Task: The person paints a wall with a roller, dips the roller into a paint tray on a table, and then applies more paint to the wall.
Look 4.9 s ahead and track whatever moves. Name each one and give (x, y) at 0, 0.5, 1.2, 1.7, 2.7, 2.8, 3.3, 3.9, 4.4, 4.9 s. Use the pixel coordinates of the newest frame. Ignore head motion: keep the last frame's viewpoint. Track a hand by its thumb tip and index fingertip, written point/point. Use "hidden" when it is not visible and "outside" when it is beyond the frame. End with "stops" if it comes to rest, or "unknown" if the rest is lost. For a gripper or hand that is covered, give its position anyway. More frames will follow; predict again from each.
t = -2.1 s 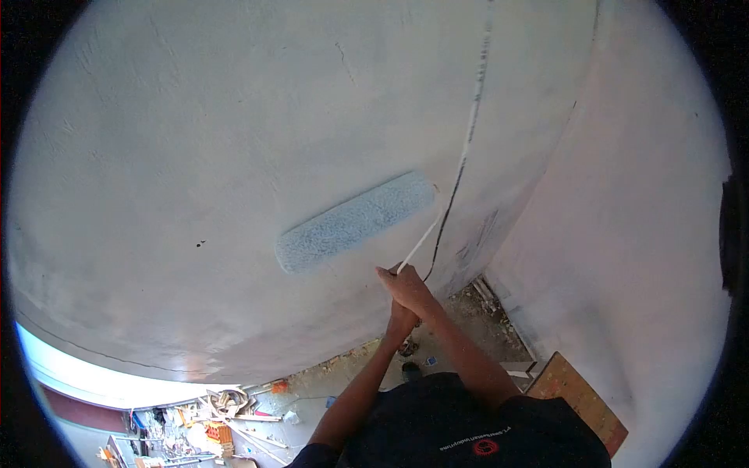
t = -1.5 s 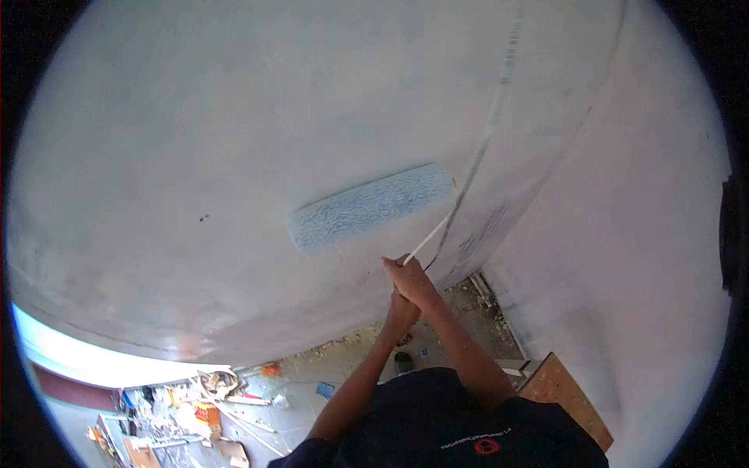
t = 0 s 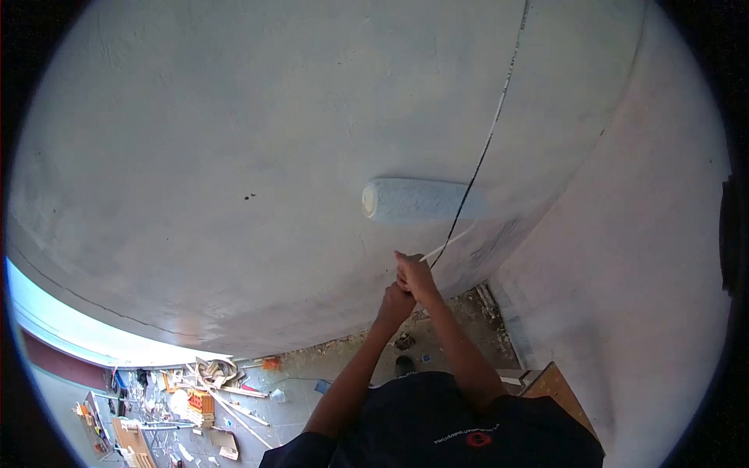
light blue paint roller: (423, 201) (408, 229) (425, 233) (465, 200) (461, 220) (452, 236) (460, 211) (497, 96) (460, 222) (465, 215)
left hand: (416, 289)/(410, 288) (398, 314)/(395, 310) (417, 312)/(412, 310) (460, 281)/(457, 279) (489, 290)/(486, 285) (481, 302)/(479, 299) (500, 274)/(496, 271) (541, 199)/(534, 194) (483, 298)/(480, 299) (479, 289)/(476, 293)
right hand: (398, 253)/(410, 273) (382, 275)/(392, 291) (401, 275)/(414, 288) (444, 246)/(449, 256) (463, 265)/(471, 276) (455, 285)/(462, 285) (468, 260)/(473, 258) (510, 175)/(511, 184) (462, 268)/(468, 276) (456, 263)/(461, 271)

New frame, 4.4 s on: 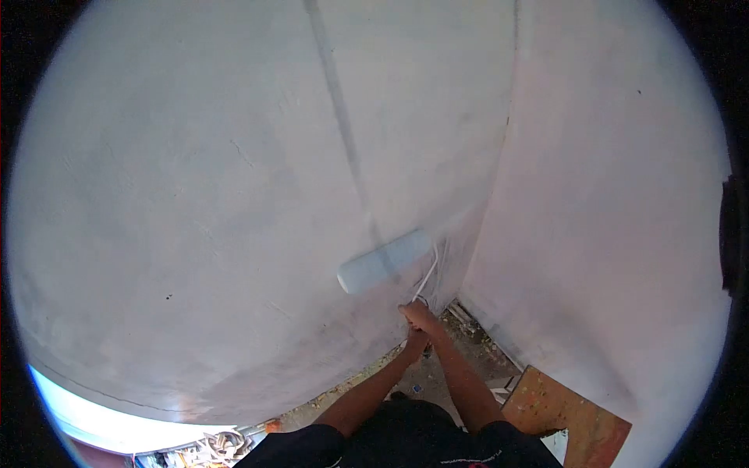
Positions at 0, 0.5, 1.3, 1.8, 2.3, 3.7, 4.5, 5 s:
light blue paint roller: (385, 261) (387, 254) (394, 251) (395, 262) (437, 207) (412, 259) (393, 266) (397, 270)
left hand: (429, 326)/(427, 328) (421, 320)/(419, 324) (406, 334)/(405, 340) (398, 338)/(397, 342) (428, 298)/(423, 300) (461, 304)/(459, 299) (454, 301)/(449, 295) (455, 308)/(449, 302)
right hand: (397, 305)/(407, 310) (391, 301)/(400, 307) (383, 308)/(393, 315) (378, 311)/(386, 317) (409, 267)/(416, 274) (432, 287)/(436, 284) (416, 285)/(424, 287) (420, 295)/(426, 293)

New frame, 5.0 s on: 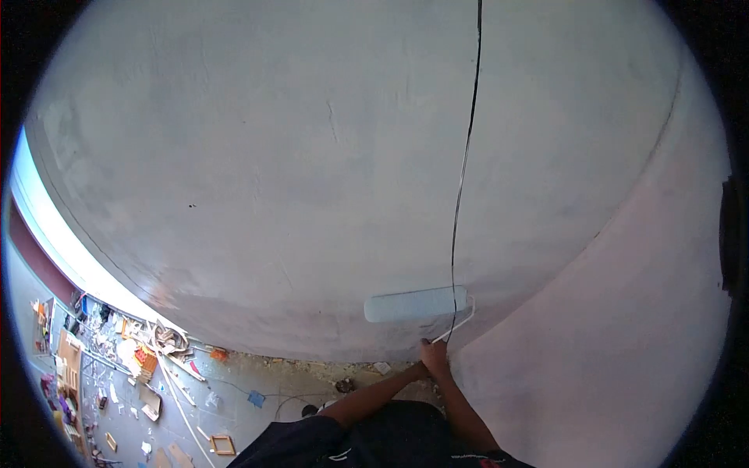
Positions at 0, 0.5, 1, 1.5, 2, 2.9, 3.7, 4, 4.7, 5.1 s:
light blue paint roller: (417, 304) (419, 310) (418, 305) (418, 307) (424, 308) (456, 284) (526, 205) (444, 288) (558, 227) (537, 233)
left hand: (442, 370)/(442, 361) (440, 381)/(440, 371) (417, 382)/(417, 377) (412, 381)/(408, 377) (415, 384)/(414, 379) (442, 361)/(436, 354) (481, 310)/(471, 319) (428, 370)/(423, 369) (494, 334)/(493, 322) (492, 342)/(488, 343)
right hand: (421, 340)/(428, 341) (419, 351)/(425, 350) (403, 351)/(408, 350) (401, 346)/(401, 355) (403, 357)/(405, 360) (431, 333)/(432, 333) (483, 266)/(485, 283) (417, 335)/(419, 347) (508, 289)/(508, 292) (499, 306)/(502, 307)

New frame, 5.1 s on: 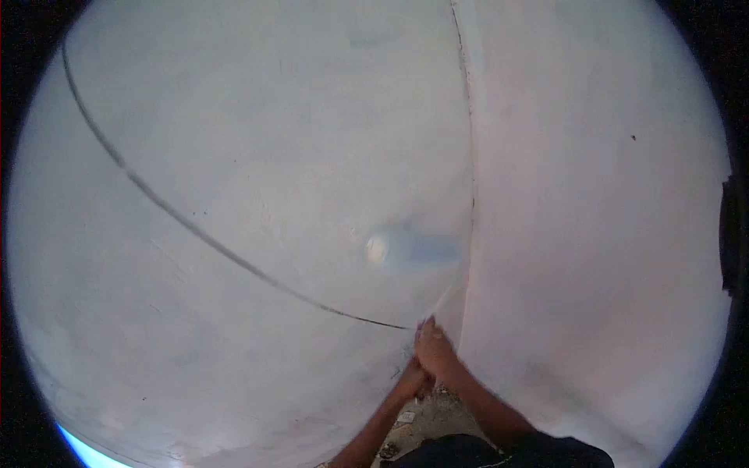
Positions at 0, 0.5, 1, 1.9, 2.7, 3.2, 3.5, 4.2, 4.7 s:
light blue paint roller: (412, 248) (399, 307) (367, 400) (233, 457) (264, 467) outside outside outside hidden
left hand: (437, 364)/(436, 365) (430, 392)/(430, 392) (401, 447)/(400, 438) outside outside outside outside unknown
right hand: (420, 332)/(426, 330) (411, 374)/(420, 367) (381, 437)/(385, 440) outside outside outside outside unknown

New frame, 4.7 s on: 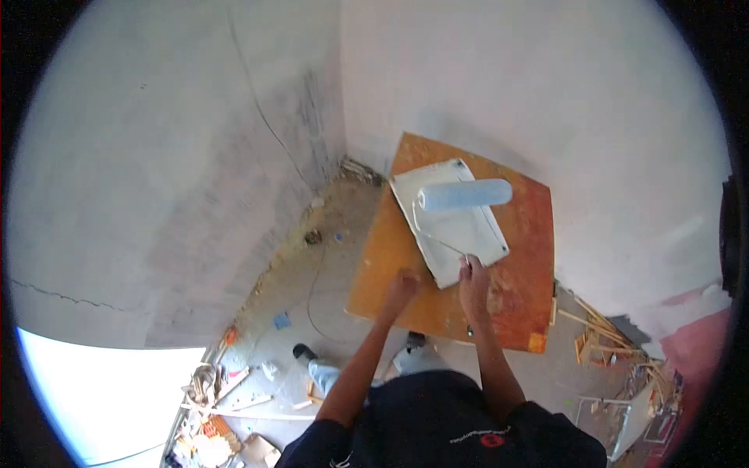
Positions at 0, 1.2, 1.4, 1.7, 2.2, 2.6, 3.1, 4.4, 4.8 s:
light blue paint roller: (465, 195) (452, 180) (450, 181) (449, 184) (449, 185) (446, 185) (453, 195) (473, 224) (475, 219)
left hand: (416, 285)/(412, 279) (437, 275)/(431, 271) (438, 275)/(433, 272) (441, 275)/(436, 271) (439, 274)/(433, 270) (441, 276)/(435, 271) (438, 276)/(433, 272) (443, 276)/(435, 270) (447, 275)/(436, 263)
right hand: (464, 265)/(464, 267) (461, 220)/(455, 209) (457, 219)/(453, 213) (455, 223)/(452, 216) (455, 223)/(453, 222) (452, 222)/(449, 222) (463, 237)/(458, 230) (485, 276)/(480, 261) (488, 270)/(481, 256)

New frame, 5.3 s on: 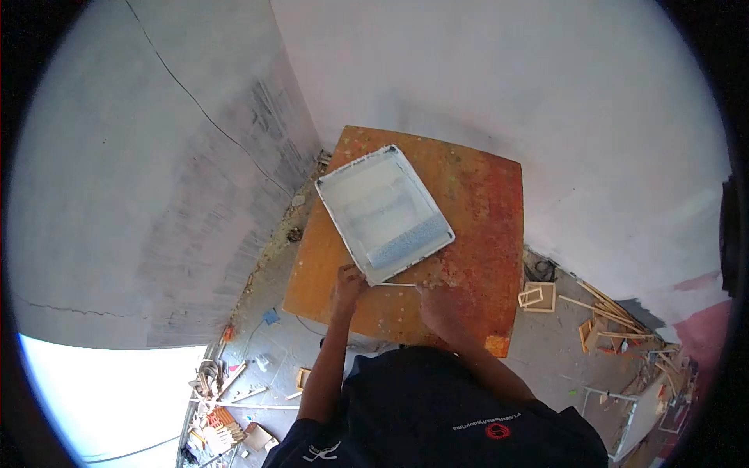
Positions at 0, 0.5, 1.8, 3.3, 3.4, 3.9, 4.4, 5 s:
light blue paint roller: (408, 242) (410, 247) (385, 207) (390, 188) (391, 192) (414, 231) (385, 204) (401, 236)
left hand: (364, 276)/(355, 267) (364, 276)/(356, 268) (351, 230)/(342, 211) (373, 216)/(371, 177) (374, 216)/(372, 177) (397, 253)/(394, 216) (352, 255)/(336, 246) (329, 265)/(330, 257)
right hand: (425, 298)/(420, 284) (434, 305)/(427, 286) (406, 251)/(394, 237) (401, 244)/(391, 230) (401, 248)/(392, 233) (427, 300)/(417, 278) (407, 252)/(397, 240) (424, 283)/(415, 271)

